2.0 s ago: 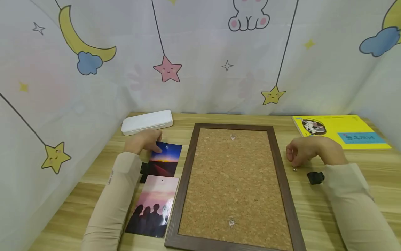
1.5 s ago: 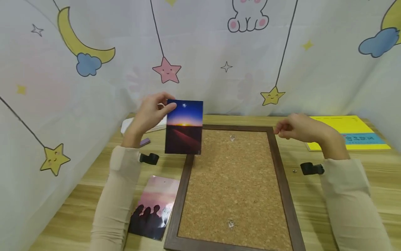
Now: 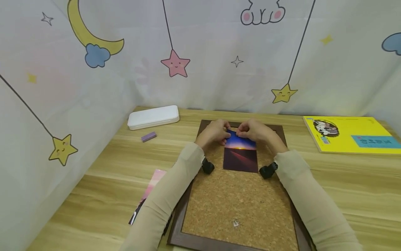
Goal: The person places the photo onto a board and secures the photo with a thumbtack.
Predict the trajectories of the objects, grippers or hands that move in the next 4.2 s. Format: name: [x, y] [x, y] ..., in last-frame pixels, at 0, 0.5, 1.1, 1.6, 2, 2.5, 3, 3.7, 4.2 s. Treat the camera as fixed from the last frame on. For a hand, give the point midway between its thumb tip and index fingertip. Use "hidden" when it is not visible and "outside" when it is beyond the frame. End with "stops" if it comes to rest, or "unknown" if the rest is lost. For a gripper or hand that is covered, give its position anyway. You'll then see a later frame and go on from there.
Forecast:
left hand: [227, 134] [227, 134] [227, 134] [226, 135] [227, 135] [226, 136] [227, 136] [227, 130] [227, 125]
right hand: [234, 135] [235, 134] [237, 134] [238, 137] [240, 140] [239, 140] [240, 140] [244, 143] [245, 139]

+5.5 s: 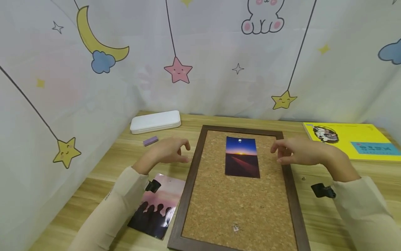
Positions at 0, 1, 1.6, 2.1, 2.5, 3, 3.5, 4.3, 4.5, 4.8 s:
pink photo with silhouettes: [159, 206] [159, 206] [163, 203] [167, 193] [168, 193] [168, 193] [161, 194] [175, 193] [192, 193] [215, 195]
left hand: [186, 155] [165, 172] [162, 173] [163, 169] [163, 169] [164, 170] [163, 170] [170, 166] [183, 166] [203, 168]
right hand: [268, 158] [297, 175] [298, 176] [298, 176] [299, 176] [298, 174] [298, 171] [296, 166] [291, 163] [280, 159]

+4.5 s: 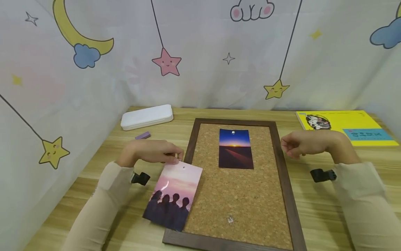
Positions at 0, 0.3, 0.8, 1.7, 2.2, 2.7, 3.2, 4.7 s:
pink photo with silhouettes: [174, 195] [199, 197] [220, 203] [234, 204] stops
left hand: [175, 162] [195, 163] [213, 168] [222, 171] [222, 171] [222, 174] [218, 174] [216, 162]
right hand: [283, 154] [272, 150] [259, 154] [239, 167] [231, 176] [229, 175] [232, 173] [244, 163]

